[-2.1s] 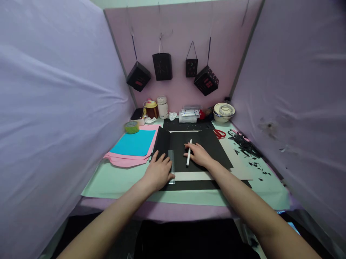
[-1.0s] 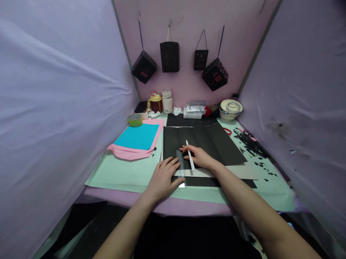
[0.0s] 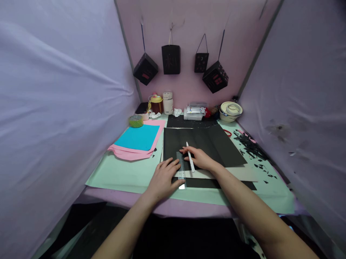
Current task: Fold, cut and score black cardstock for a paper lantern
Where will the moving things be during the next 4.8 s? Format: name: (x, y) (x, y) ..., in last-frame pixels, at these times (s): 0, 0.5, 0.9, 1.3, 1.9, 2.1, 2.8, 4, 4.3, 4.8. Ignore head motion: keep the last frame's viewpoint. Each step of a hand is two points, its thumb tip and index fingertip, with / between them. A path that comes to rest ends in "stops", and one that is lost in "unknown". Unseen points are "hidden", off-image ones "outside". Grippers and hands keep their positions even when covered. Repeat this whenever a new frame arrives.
clear plastic ruler: (181, 170) (181, 170) (181, 170) (181, 170) (181, 170) (181, 170) (181, 171) (180, 170) (182, 177) (160, 177)
white pen: (190, 157) (190, 157) (190, 157) (190, 157) (190, 156) (202, 146) (190, 139) (190, 146) stops
left hand: (184, 181)/(183, 165) (184, 180)/(183, 165) (184, 181)/(183, 165) (184, 180)/(183, 165) (184, 180)/(183, 166) (184, 181)/(183, 166) (184, 181)/(183, 166) (183, 183)/(184, 167) (188, 212)/(186, 174) (158, 186)/(163, 175)
right hand: (185, 159)/(183, 155) (185, 159)/(183, 155) (185, 159)/(183, 155) (186, 159)/(183, 155) (186, 156)/(183, 152) (191, 142)/(187, 138) (183, 143)/(184, 149) (183, 143)/(180, 143) stops

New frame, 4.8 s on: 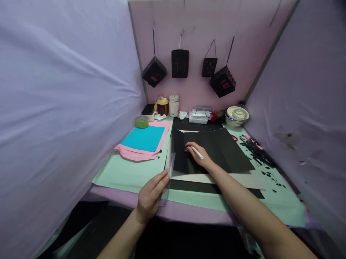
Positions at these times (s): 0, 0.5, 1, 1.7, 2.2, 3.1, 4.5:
white pen: (196, 151) (182, 164) stops
right hand: (188, 148)/(186, 146) (178, 162)/(171, 156) (179, 163)/(171, 159) stops

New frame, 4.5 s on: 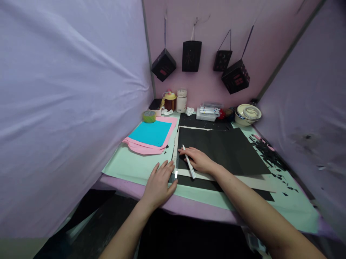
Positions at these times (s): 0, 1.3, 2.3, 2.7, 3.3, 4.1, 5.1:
white pen: (189, 162) (189, 161) (189, 162) (189, 162) (189, 162) (189, 162) (194, 155)
right hand: (186, 160)/(178, 155) (186, 159)/(179, 155) (186, 159)/(178, 155) (186, 159)/(178, 155) (186, 159)/(178, 155) (186, 159)/(178, 155) (188, 152)/(182, 147)

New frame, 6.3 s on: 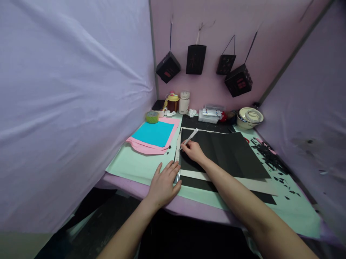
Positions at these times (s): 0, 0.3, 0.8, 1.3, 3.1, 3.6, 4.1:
black cardstock sheet: (219, 152) (219, 152) (219, 152) (219, 152) (229, 168) (207, 143) (198, 153)
clear plastic ruler: (177, 171) (177, 171) (178, 171) (176, 162) (167, 132) (157, 139) (194, 130)
white pen: (190, 138) (190, 137) (195, 137) (195, 138) (203, 120) (251, 149) (241, 167)
right hand: (182, 144)/(181, 147) (183, 145)/(182, 147) (185, 142)/(184, 144) (185, 141)/(184, 142) (197, 121)/(198, 117) (238, 146)/(247, 146) (238, 158)/(242, 161)

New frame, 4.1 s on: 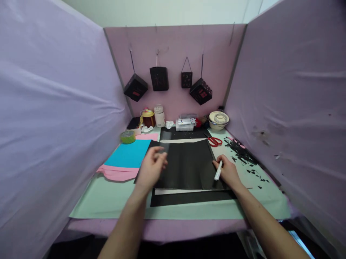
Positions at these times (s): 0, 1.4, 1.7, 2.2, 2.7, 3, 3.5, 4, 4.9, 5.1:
black cardstock sheet: (181, 165) (178, 159) (178, 160) (176, 159) (175, 159) (175, 158) (178, 153) stops
clear plastic ruler: (164, 147) (209, 170) (207, 170) (210, 177) (210, 182) (209, 181) (206, 177) (209, 179) (210, 196) (210, 196)
white pen: (218, 170) (221, 167) (221, 168) (219, 168) (223, 165) (221, 167) (221, 166) (219, 168) (216, 172) (216, 171)
left hand: (165, 154)/(163, 151) (213, 177)/(209, 170) (210, 172)/(215, 172) (213, 179)/(209, 172) (210, 185)/(208, 172) (209, 181)/(208, 170) (204, 183)/(205, 173) (208, 185)/(207, 174) (210, 186)/(207, 178) (210, 186)/(206, 177)
right hand: (213, 162)/(218, 164) (219, 160)/(221, 161) (218, 161)/(221, 161) (217, 161)/(218, 162) (216, 160)/(216, 164) (214, 161)/(215, 164) (214, 160)/(215, 164) (214, 161)/(215, 165) (212, 171)/(215, 166) (211, 174)/(215, 166)

